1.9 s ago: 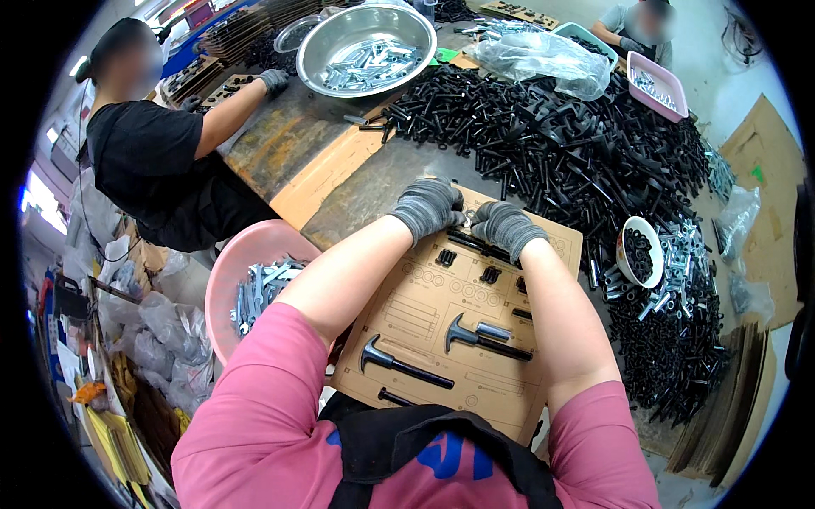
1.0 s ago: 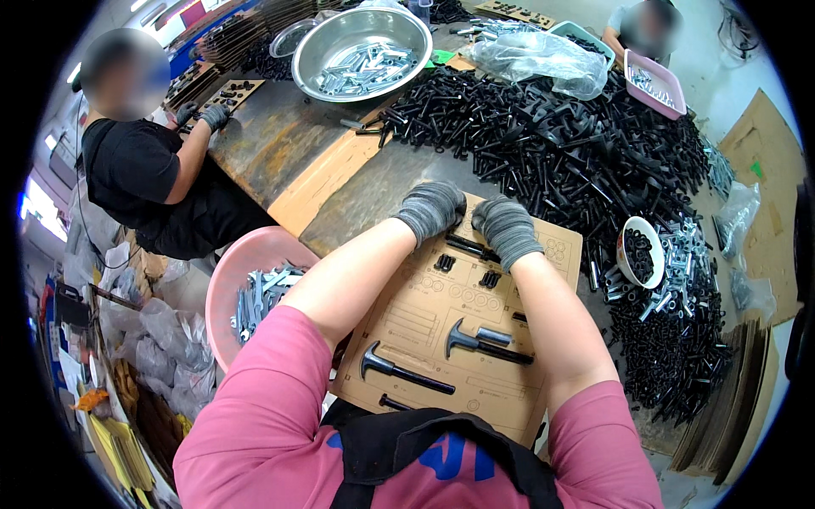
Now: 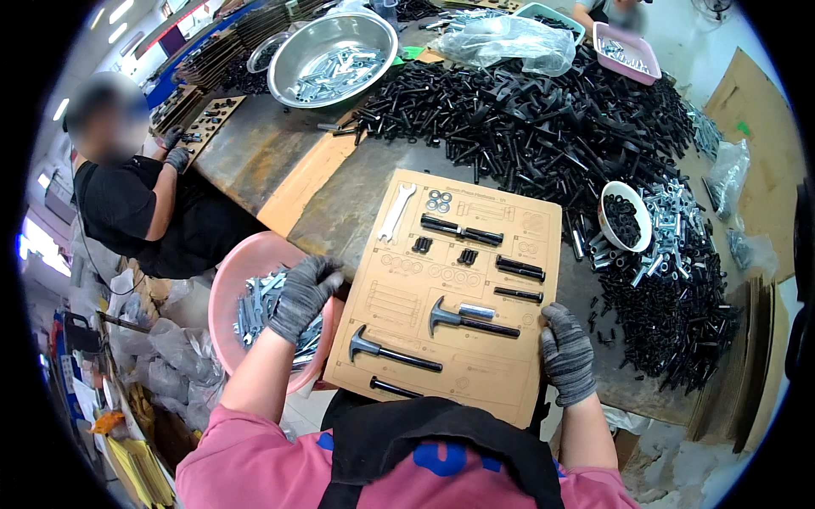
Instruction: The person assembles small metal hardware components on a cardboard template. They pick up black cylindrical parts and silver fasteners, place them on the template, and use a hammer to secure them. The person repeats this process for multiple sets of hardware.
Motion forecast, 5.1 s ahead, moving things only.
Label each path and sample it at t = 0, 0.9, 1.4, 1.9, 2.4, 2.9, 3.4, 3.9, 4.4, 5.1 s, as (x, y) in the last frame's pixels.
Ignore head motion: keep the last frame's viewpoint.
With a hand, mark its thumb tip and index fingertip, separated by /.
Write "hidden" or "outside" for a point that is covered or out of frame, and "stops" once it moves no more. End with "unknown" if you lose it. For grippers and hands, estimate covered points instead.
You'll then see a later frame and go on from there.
cardboard template filled with hardware: (452, 290) (448, 291) (368, 265) (328, 252) (295, 217) (290, 199) (281, 198) stops
left hand: (343, 275)/(340, 261) (373, 237)/(363, 217) (263, 318)/(274, 289) (245, 302)/(263, 283) (220, 265)/(235, 253) (214, 250)/(228, 239) (361, 182)/(354, 158) (469, 159)/(459, 130) (459, 145)/(457, 137) (453, 150)/(450, 138)
right hand: (551, 328)/(552, 310) (546, 329)/(541, 309) (465, 316)/(454, 296) (391, 299)/(381, 275) (425, 293)/(417, 265) (471, 280)/(469, 259) (469, 278)/(466, 264) (463, 281)/(460, 269) stops

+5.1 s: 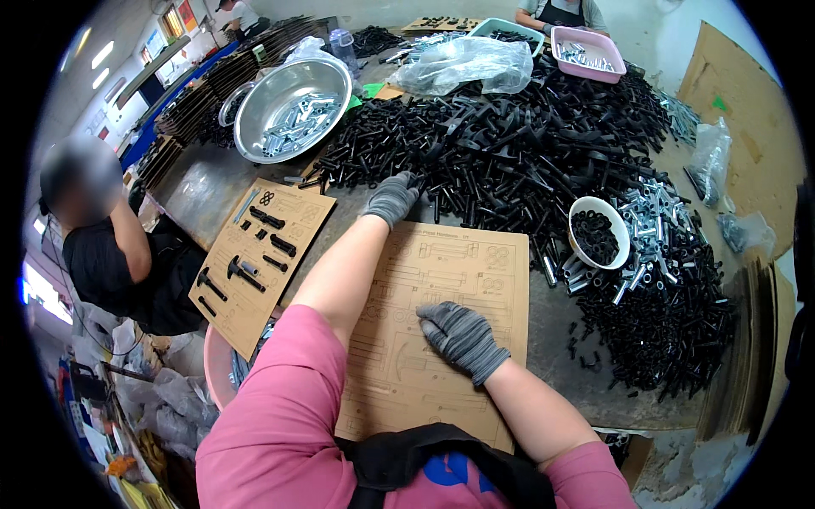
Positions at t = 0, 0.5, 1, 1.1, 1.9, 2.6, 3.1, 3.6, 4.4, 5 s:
pair of thick black bolts: (410, 186) (438, 260) (413, 259) (407, 265) (409, 267) (404, 268) stops
pair of thick black bolts: hidden (453, 264) (458, 272) (455, 275) (448, 275) stops
left hand: (414, 191)/(410, 178) (440, 271)/(448, 253) (408, 264)/(405, 254) (402, 267)/(399, 258) (401, 274)/(407, 258) (384, 276)/(383, 247) (374, 270)/(369, 248) (397, 276)/(400, 246) (429, 318)/(427, 311) (426, 324)/(424, 318)
right hand: (425, 324)/(423, 312) (431, 266)/(427, 253) (458, 271)/(463, 266) (457, 278)/(463, 272) (456, 282)/(459, 265) (496, 260)/(502, 245) (549, 266)/(560, 254) (456, 353)/(460, 343) (624, 259)/(630, 248) (557, 178)/(569, 167)

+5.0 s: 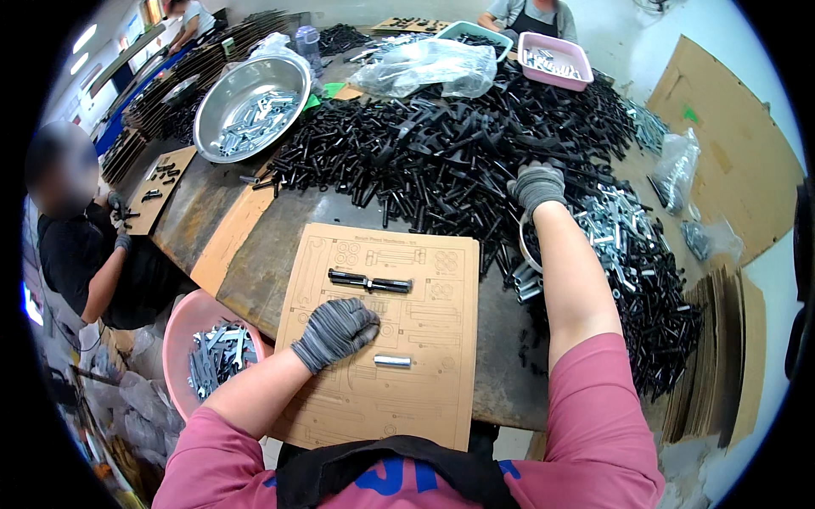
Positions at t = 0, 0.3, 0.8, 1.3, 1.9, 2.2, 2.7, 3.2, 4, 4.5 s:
black hammer-shaped T-bolt: hidden hidden hidden (481, 225) (389, 377) (394, 367) stops
black hammer-shaped T-bolt: hidden hidden hidden (471, 232) (436, 363) (496, 369) (382, 390) (329, 404) stops
left hand: (374, 329)/(372, 324) (374, 330)/(373, 323) (378, 331)/(376, 322) (378, 324)/(375, 318) (363, 361)/(363, 342) (368, 373)/(359, 360) (349, 400)/(357, 382) (299, 416)/(302, 381) (286, 385)/(277, 364) (335, 383)/(333, 377)
right hand: (512, 183)/(525, 172) (506, 185)/(520, 175) (506, 186)/(522, 178) (488, 260)/(493, 255) (436, 374)/(445, 364) (486, 368)/(487, 358) (387, 400)/(378, 380) (375, 420)/(378, 403) (458, 396)/(460, 384) (623, 387)/(652, 376)

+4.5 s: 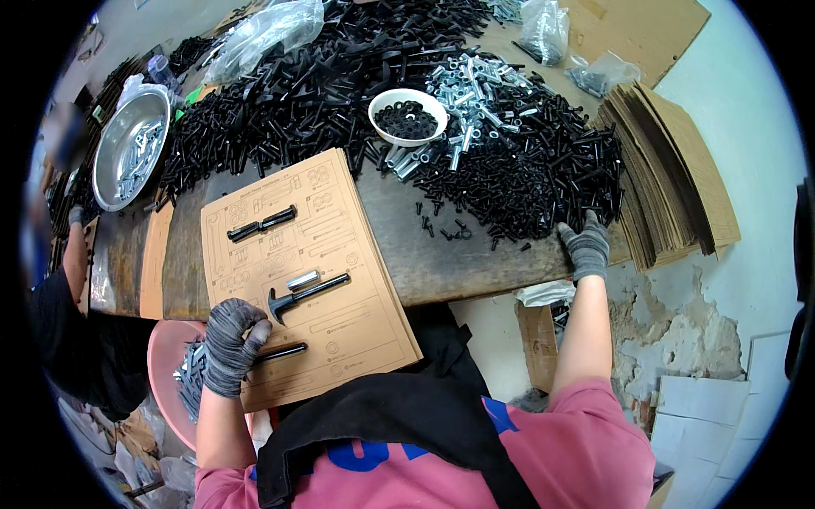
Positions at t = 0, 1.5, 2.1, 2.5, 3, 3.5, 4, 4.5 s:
long black bolt: hidden hidden (354, 219) (337, 231) (328, 227) (323, 225) stops
long black bolt: hidden hidden (370, 202) (365, 202) (359, 202) (365, 203) (352, 213) (338, 234)
long black bolt: hidden hidden (316, 218) (304, 200) (306, 195) (303, 191) (309, 193) (270, 195)
left hand: (265, 326)/(261, 322) (335, 290)/(332, 264) (303, 230)/(299, 224) (294, 218)/(296, 221) (296, 211)/(304, 216) (294, 207)/(301, 213) (298, 210)/(304, 216) (257, 218)/(267, 222)
right hand: (564, 229)/(591, 210) (441, 194)/(440, 189) (365, 211)/(360, 195) (351, 235)/(349, 214) (353, 215)/(356, 203) (356, 216)/(358, 200) (349, 220)/(353, 206) (349, 236)/(343, 223)

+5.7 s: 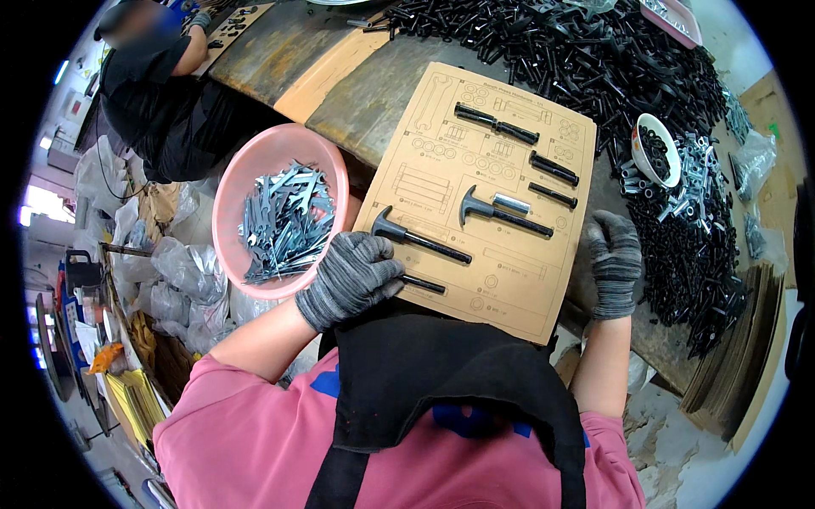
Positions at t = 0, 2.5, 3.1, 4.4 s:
left hand: (397, 286)/(399, 269) (479, 144)/(487, 136) (468, 161)/(471, 137) (502, 161)/(507, 139)
right hand: (595, 230)/(600, 215) (505, 156)/(503, 154) (512, 152)/(511, 145) (648, 238)/(651, 230)

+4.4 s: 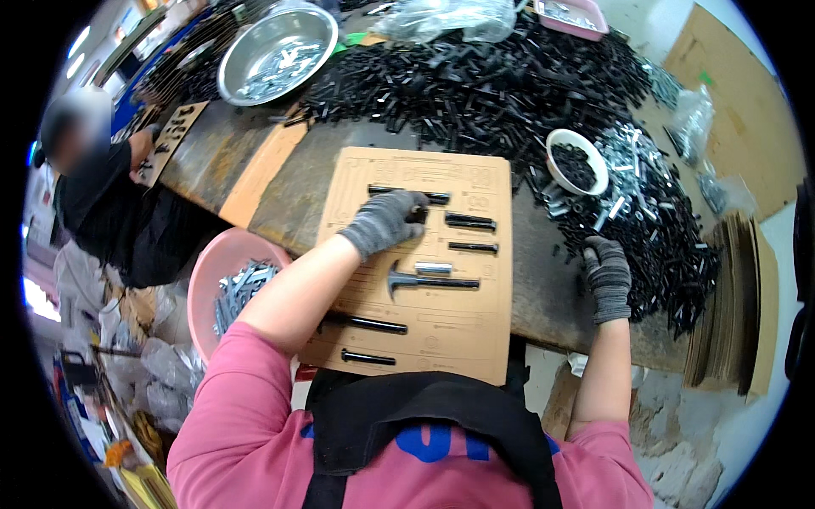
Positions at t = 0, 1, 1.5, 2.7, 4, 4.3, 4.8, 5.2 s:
bunch of small black screws: hidden (563, 255) (558, 251) hidden (384, 212) stops
left hand: (422, 227)/(424, 204) (550, 256)/(556, 245) (541, 247)/(546, 241) (402, 247)/(411, 211) (379, 223)/(379, 208) (378, 223)/(379, 206) (417, 224)/(417, 211) (418, 225)/(421, 212)
right hand: (589, 250)/(590, 241) (564, 272)/(568, 262) (552, 274)/(555, 255) (483, 250)/(486, 243) (396, 205)/(401, 202) (401, 203)/(402, 198) (446, 212)/(445, 206) (445, 212)/(444, 207)

